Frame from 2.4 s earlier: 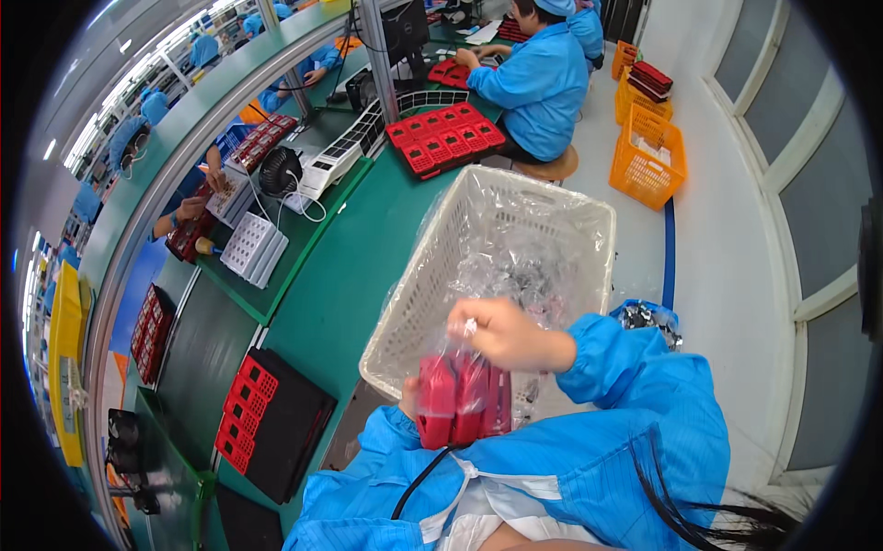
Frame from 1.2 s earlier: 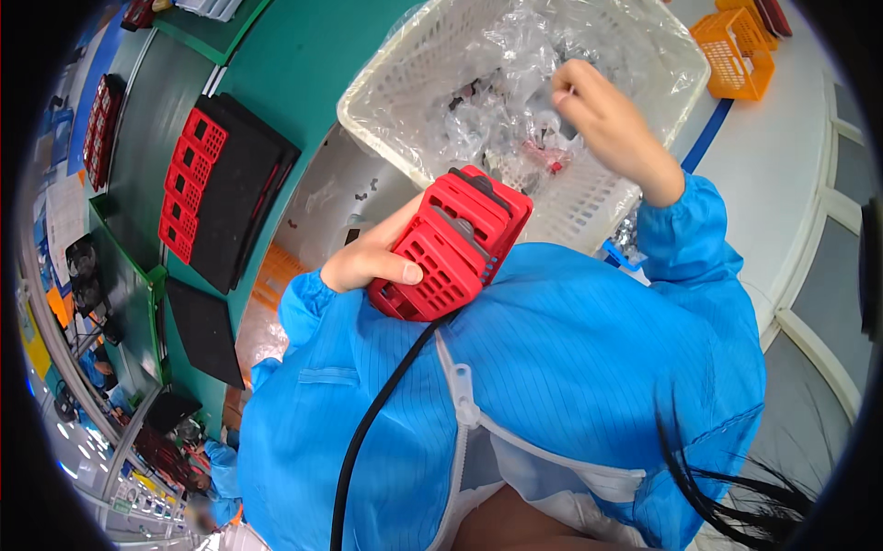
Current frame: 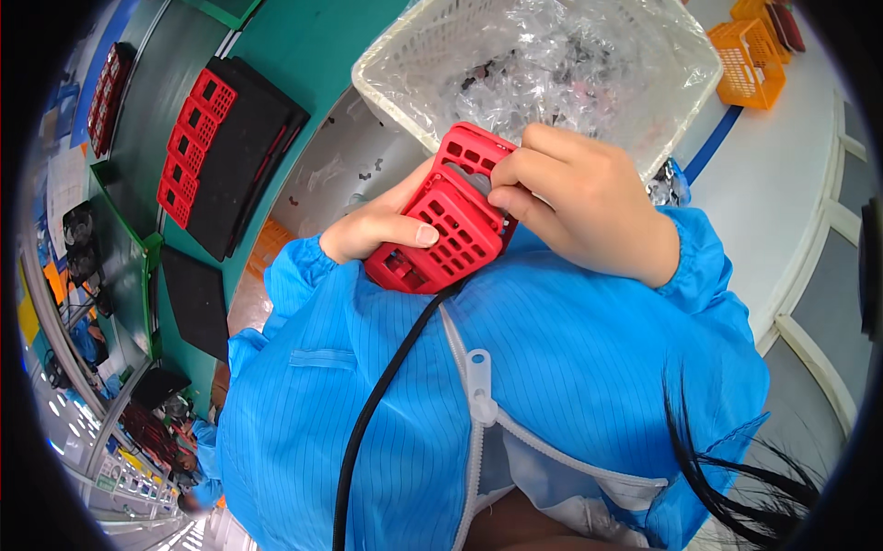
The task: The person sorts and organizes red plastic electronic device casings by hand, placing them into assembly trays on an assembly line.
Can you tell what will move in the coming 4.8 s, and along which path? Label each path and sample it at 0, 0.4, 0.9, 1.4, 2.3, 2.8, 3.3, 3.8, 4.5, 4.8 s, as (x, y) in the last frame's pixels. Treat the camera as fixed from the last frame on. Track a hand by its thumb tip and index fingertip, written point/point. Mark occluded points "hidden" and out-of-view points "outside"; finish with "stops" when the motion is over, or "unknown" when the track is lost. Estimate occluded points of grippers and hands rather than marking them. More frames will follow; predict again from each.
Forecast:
bunch of red plastic casings: (441, 218) (445, 245) (430, 135) (411, 68) (425, 64) (427, 89) (275, 215) (222, 290) (214, 267) (212, 276)
red plastic casing: hidden hidden hidden hidden hidden hidden hidden hidden (214, 201) (185, 230)
left hand: (440, 234)/(475, 162) (451, 282)/(481, 174) (385, 125)/(438, 114) (345, 57)/(398, 25) (340, 63)/(394, 20) (349, 92)/(402, 55) (252, 230)/(277, 192) (212, 303)/(224, 281) (204, 280)/(218, 264) (203, 291)/(215, 271)
right hand: (507, 187)/(529, 173) (509, 189)/(518, 182) (505, 195)/(518, 200) (510, 180)/(519, 185) (536, 117)/(552, 130) (572, 90)/(552, 80) (274, 218)/(280, 146) (225, 233)/(208, 200) (244, 178)/(241, 160) (226, 233)/(210, 230)

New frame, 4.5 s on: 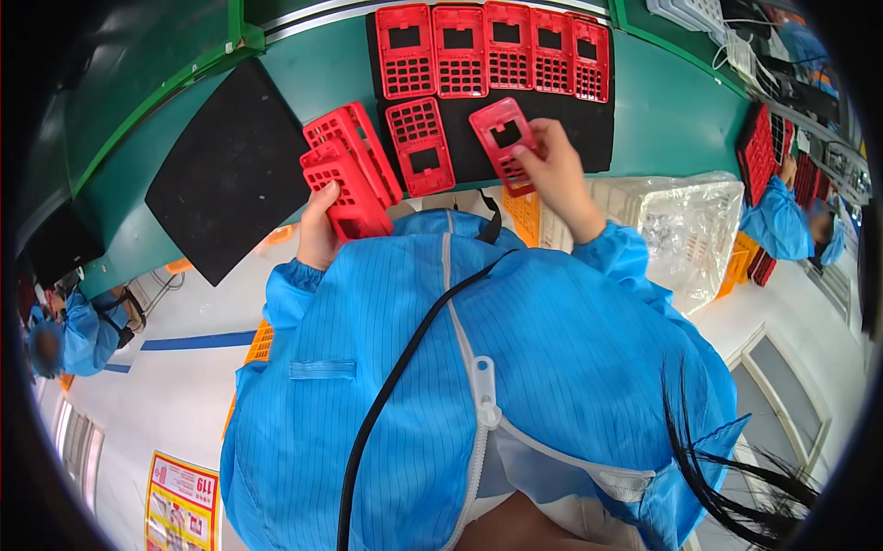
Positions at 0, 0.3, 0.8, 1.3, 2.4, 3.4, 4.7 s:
bunch of red plastic casings: (350, 172) (340, 182) (347, 184) (355, 182) (385, 210) (380, 183) (582, 155)
red plastic casing: hidden hidden hidden hidden (554, 144) (559, 144) (575, 140)
left hand: (332, 182)/(345, 166) (318, 195)/(337, 174) (334, 203)/(344, 162) (344, 195)/(355, 160) (370, 194)/(394, 169) (369, 164)/(370, 148) (596, 156)/(576, 129)
right hand: (520, 147)/(530, 125) (454, 175)/(442, 150) (438, 178)/(450, 138) (464, 159)/(442, 152) (546, 150)/(553, 120) (530, 191)/(539, 146) (589, 174)/(595, 139)

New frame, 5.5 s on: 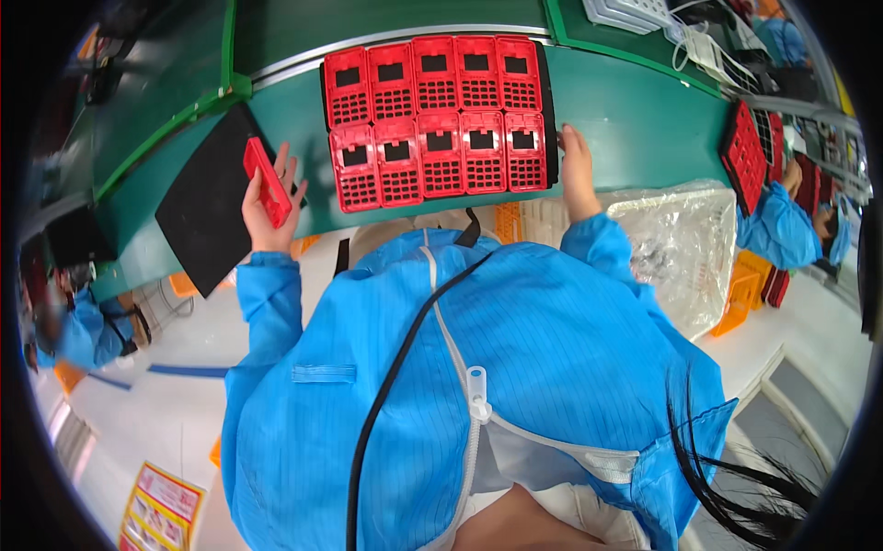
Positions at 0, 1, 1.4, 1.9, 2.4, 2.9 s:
bunch of red plastic casings: (268, 180) (334, 132) (189, 252) (149, 313) (211, 236) (199, 184)
red plastic casing: (355, 168) (396, 165) (391, 166) (384, 167) (377, 168) (377, 168)
red plastic casing: (397, 163) (440, 164) (433, 164) (423, 165) (412, 166) (412, 166)
red plastic casing: (440, 154) (458, 158) stops
red plastic casing: (524, 150) (550, 158) (541, 159) (529, 161) (515, 162) (515, 162)
stack of black trays with casings: (437, 118) (468, 115) (429, 119) stops
flat black tray: (214, 200) (214, 200) (214, 200) (144, 268) (221, 196) (235, 192)
left hand: (256, 172)/(268, 153) (316, 123)/(339, 119) (183, 252)/(194, 246) (141, 312)/(145, 306) (201, 232)/(211, 229) (193, 175)/(191, 177)
right hand: (557, 127)/(562, 120) (595, 109)/(577, 115) (292, 142)/(297, 131) (173, 247)/(180, 227) (326, 175)/(335, 159) (295, 191)/(298, 160)

